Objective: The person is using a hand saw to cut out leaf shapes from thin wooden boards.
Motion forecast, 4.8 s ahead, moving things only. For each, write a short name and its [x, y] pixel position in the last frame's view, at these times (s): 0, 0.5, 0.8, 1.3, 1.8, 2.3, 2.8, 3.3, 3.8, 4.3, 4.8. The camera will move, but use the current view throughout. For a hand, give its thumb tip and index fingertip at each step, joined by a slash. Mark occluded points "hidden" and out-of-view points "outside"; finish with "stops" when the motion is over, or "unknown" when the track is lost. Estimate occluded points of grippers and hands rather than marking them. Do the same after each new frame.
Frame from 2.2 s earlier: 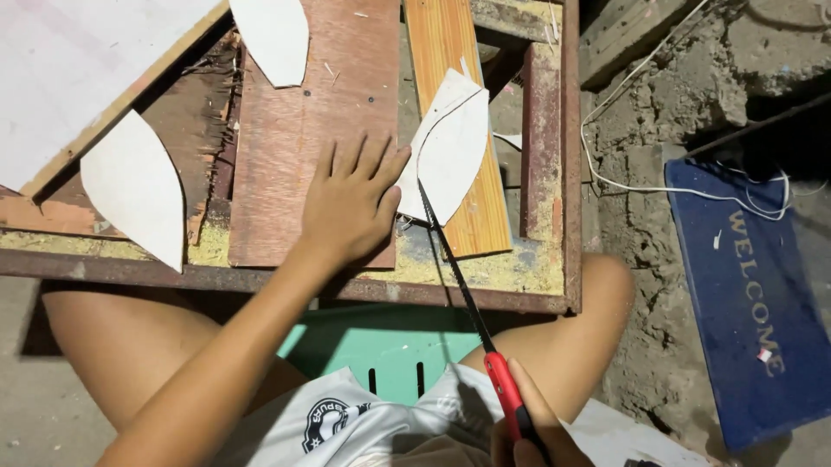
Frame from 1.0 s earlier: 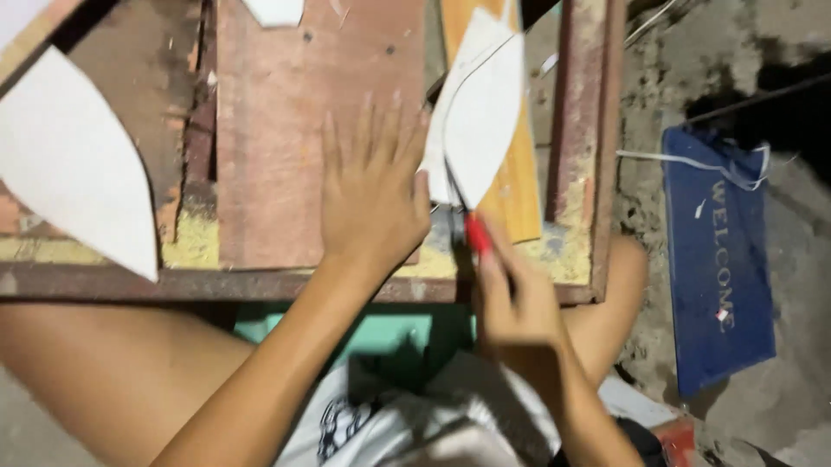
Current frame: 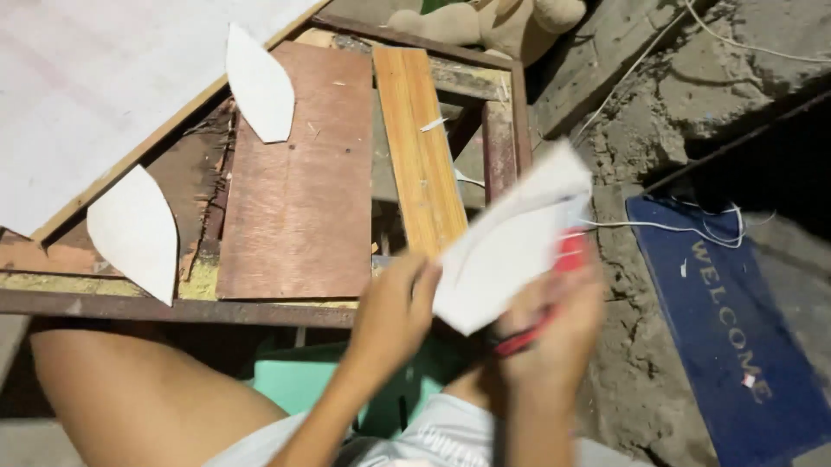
red-handled hand saw: [566, 259] [512, 299] [462, 329] [472, 346] [471, 344] [470, 343] [432, 293] [393, 235] [798, 347] [494, 323] [470, 354]
white leaf-shaped board: [513, 240] [395, 172] [403, 174] [405, 180] [402, 178] [408, 179] [404, 176] [409, 172] [366, 199] [412, 170] [408, 179]
left hand: [434, 270]/[421, 292] [359, 215]/[352, 209] [369, 222]/[358, 185] [378, 232]/[367, 194] [377, 232]/[364, 194] [376, 232]/[369, 195] [375, 231]/[367, 194] [382, 236]/[366, 198] [338, 255]/[350, 248] [374, 226]/[360, 206] [377, 226]/[367, 190]
right hand: [590, 259]/[557, 279] [520, 323]/[514, 280] [489, 373]/[474, 322] [502, 397]/[487, 343] unknown

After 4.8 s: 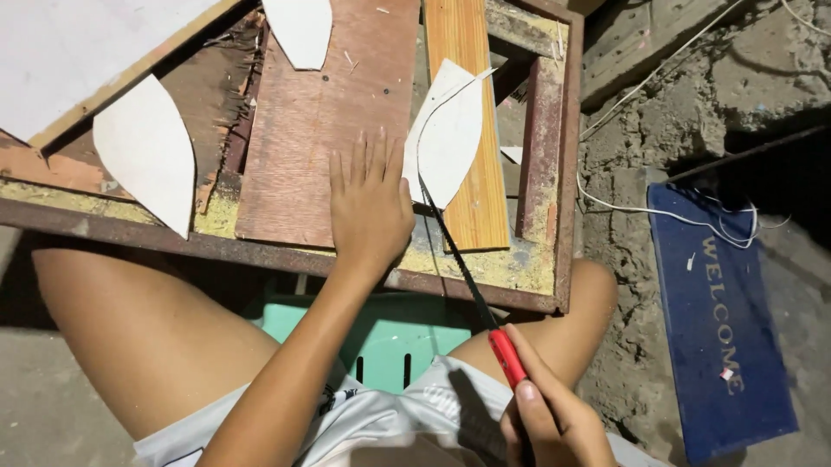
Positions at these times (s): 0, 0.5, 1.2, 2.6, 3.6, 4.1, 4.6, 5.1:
red-handled hand saw: [495, 330] [471, 290] [464, 224] [505, 351] [437, 227] [457, 236] [454, 244] [524, 345]
white leaf-shaped board: [445, 134] [445, 140] [502, 154] [447, 145] [449, 136] [453, 138] [429, 116] [364, 64]
narrow white board offcut: hidden hidden hidden hidden hidden [428, 137] [438, 102] [389, 106]
left hand: [404, 182]/[398, 140] [401, 186]/[399, 142] [436, 197]/[424, 202] [403, 192]/[394, 151] [405, 198]/[392, 153] [420, 190]/[403, 150] [441, 150]/[429, 146] [376, 79]/[367, 103]
right hand: [525, 378]/[510, 322] [484, 312]/[476, 271] [473, 228]/[469, 199] [536, 396]/[521, 347] [439, 239]/[440, 207] [460, 252]/[459, 219] [456, 262]/[459, 229] [551, 386]/[542, 333]

